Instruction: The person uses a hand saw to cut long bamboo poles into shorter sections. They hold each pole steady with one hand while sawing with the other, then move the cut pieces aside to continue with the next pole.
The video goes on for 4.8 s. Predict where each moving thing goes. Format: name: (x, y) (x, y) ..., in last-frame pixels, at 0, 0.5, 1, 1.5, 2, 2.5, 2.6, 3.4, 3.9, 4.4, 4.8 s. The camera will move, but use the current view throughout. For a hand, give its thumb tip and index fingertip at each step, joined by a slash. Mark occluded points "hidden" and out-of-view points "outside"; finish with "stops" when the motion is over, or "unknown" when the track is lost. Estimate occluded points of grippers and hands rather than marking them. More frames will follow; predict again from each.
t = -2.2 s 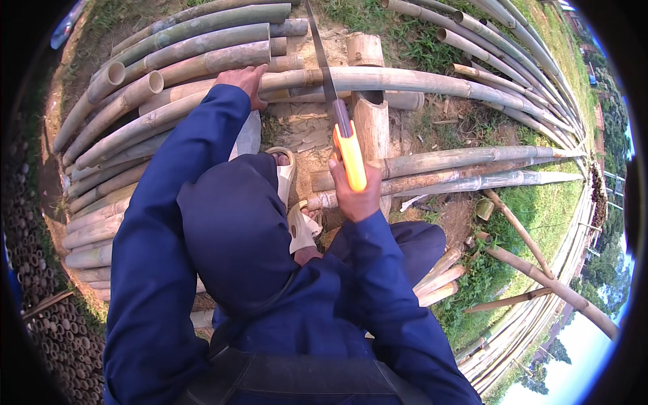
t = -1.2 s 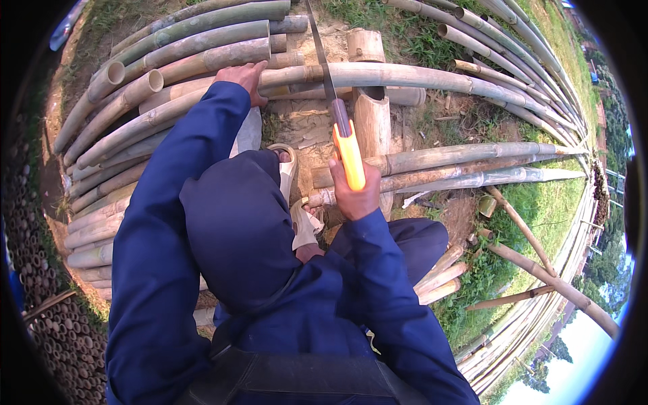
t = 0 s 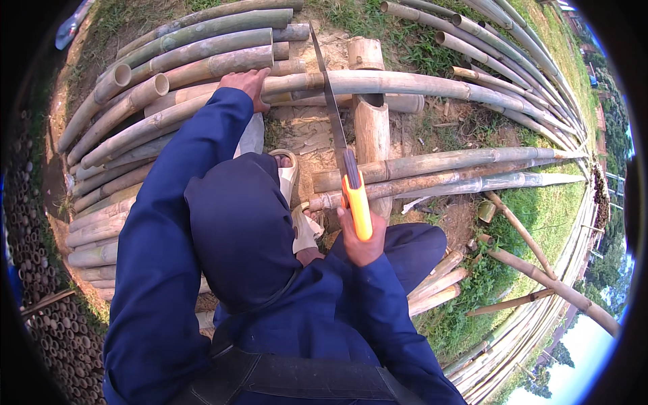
hand saw with orange handle: (345, 154) (345, 161) (341, 149) (342, 154) (343, 157) (346, 163) (353, 200) (342, 152) (343, 159) (345, 170) (334, 120)
left hand: (264, 105)/(264, 69) (263, 106)/(264, 68) (279, 80)/(264, 63) (278, 80)/(260, 71) (278, 83)/(257, 74) (280, 80)/(260, 70) (280, 82)/(260, 71) (281, 84)/(258, 74) (280, 81)/(258, 72) stops
right hand: (339, 209)/(343, 215) (340, 215)/(343, 220) (335, 206)/(338, 202) (337, 208)/(340, 209) (338, 218)/(341, 213) (341, 224)/(344, 219) (351, 260)/(356, 244) (337, 211)/(339, 208) (340, 214)/(341, 211) (343, 229)/(346, 227) (328, 174)/(335, 187)

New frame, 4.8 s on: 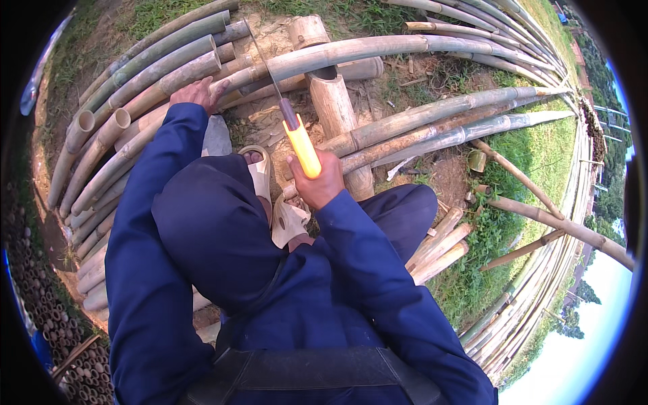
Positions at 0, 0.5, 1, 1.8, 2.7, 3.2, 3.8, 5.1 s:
hand saw with orange handle: (285, 104) (287, 107) (289, 99) (291, 100) (318, 145) (314, 141) (315, 155) (286, 73)
long gray-green bamboo pole: (339, 51) (339, 54) (328, 57) (346, 54) (342, 23) stops
left hand: (227, 82)/(208, 80) (229, 87)/(212, 73) (214, 133)/(208, 114) (206, 118)/(200, 92) (205, 47)/(187, 61) (206, 50)/(187, 65) (204, 45)/(187, 63) (204, 45)/(186, 63)
right hand: (291, 159)/(302, 170) (293, 157)/(300, 161) (298, 153)/(305, 157) (300, 148)/(307, 140) (329, 209)/(332, 189) (320, 209)/(322, 197) (323, 223)/(323, 206) (295, 129)/(304, 139)

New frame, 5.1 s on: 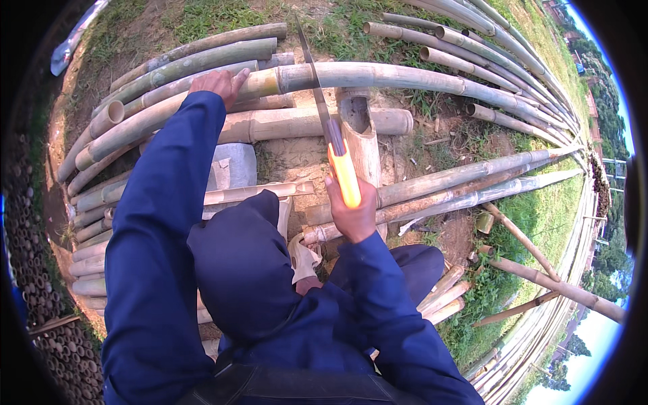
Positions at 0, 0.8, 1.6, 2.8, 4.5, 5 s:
hand saw with orange handle: (328, 122) (334, 171) (325, 108) (325, 108) (374, 173) (423, 183)
long gray-green bamboo pole: (380, 76) (374, 73) (376, 79) (381, 71) (435, 77) (435, 77)
left hand: (249, 70)/(226, 83) (244, 70)/(224, 81) (249, 77)/(227, 84) (244, 66)/(227, 74) (144, 162)/(141, 155) (202, 109)/(195, 87)
right hand: (328, 180)/(334, 190) (330, 231)/(331, 230) (324, 162)/(328, 170) (322, 164)/(327, 172) (389, 251)/(390, 253) (417, 262)/(416, 263)

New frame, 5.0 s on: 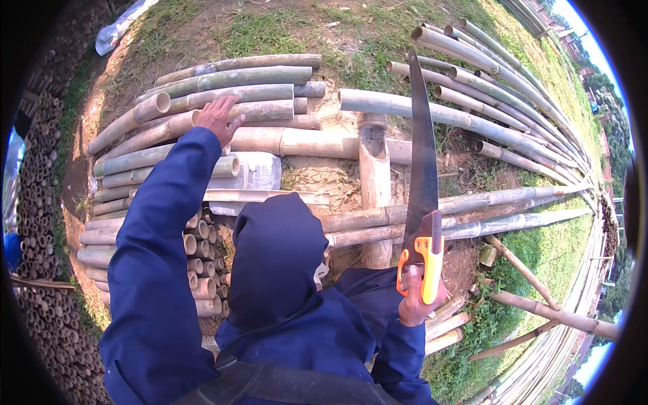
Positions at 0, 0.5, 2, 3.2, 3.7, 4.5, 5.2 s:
hand saw with orange handle: (423, 197) (495, 261) (504, 266) (484, 228) (490, 228) (488, 235) (444, 208)
long gray-green bamboo pole: (451, 116) (473, 125) (424, 117) (437, 120) stops
thin bamboo measuring stick: (233, 195) (233, 195) (233, 195) (207, 168) (226, 88) (254, 94) (249, 99)
left hand: (242, 117)/(239, 97) (398, 108)/(395, 87) (214, 124)/(220, 97) (239, 160)/(245, 148) (302, 90)/(291, 68) (336, 102)/(319, 82) (327, 103)/(313, 90)
right hand: (414, 267)/(413, 269) (462, 305)/(459, 307) (468, 308)/(465, 310) (467, 282)/(459, 288) (465, 283)/(458, 289) (466, 285)/(459, 290) (428, 278)/(426, 284)

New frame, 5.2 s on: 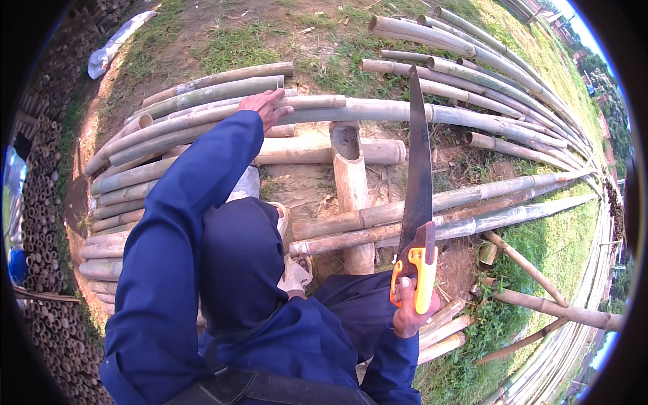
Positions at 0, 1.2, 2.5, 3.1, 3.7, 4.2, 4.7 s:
hand saw with orange handle: (419, 202) (358, 129) (358, 142) (362, 179) (357, 110) stops
thin bamboo measuring stick: (218, 113) (231, 110) (238, 112) (240, 110) (231, 114) (213, 174) (213, 199)
left hand: (293, 109)/(280, 98) (313, 124)/(313, 97) (310, 124)/(312, 96) (311, 123)/(311, 97) (318, 118)/(314, 95) (292, 195)/(304, 174) (262, 156)/(263, 125)
right hand: (405, 280)/(404, 287) (358, 178)/(360, 175) (351, 194)/(353, 198) (357, 231)/(359, 231) (354, 152)/(356, 154) (355, 150)/(359, 157) (359, 153)/(361, 160)

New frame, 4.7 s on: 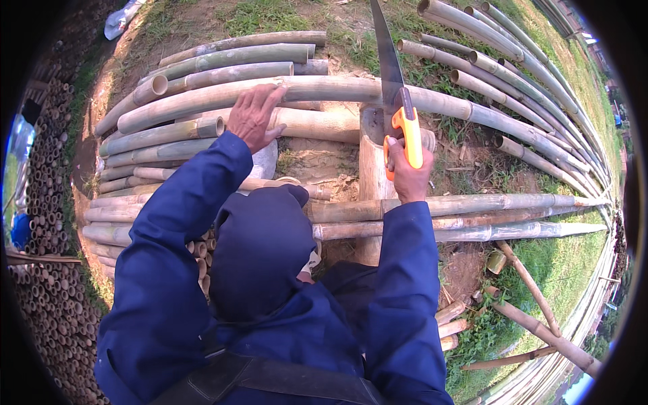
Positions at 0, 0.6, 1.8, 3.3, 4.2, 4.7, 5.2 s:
hand saw with orange handle: (396, 91) (361, 122) (352, 210) (354, 215) (350, 195) (348, 118) (354, 216)
long gray-green bamboo pole: (415, 97) (392, 119) (376, 117) (377, 116) (379, 113) (378, 115) (368, 114)
left hand: (280, 129)/(285, 96) (234, 143)/(235, 120) (230, 140)/(230, 116) stops
right hand: (388, 139)/(390, 148) (360, 172)/(362, 178) (341, 260)/(344, 251) (342, 267)/(346, 261) (338, 251)/(343, 250) (340, 170)/(349, 168) (342, 274)/(351, 259)

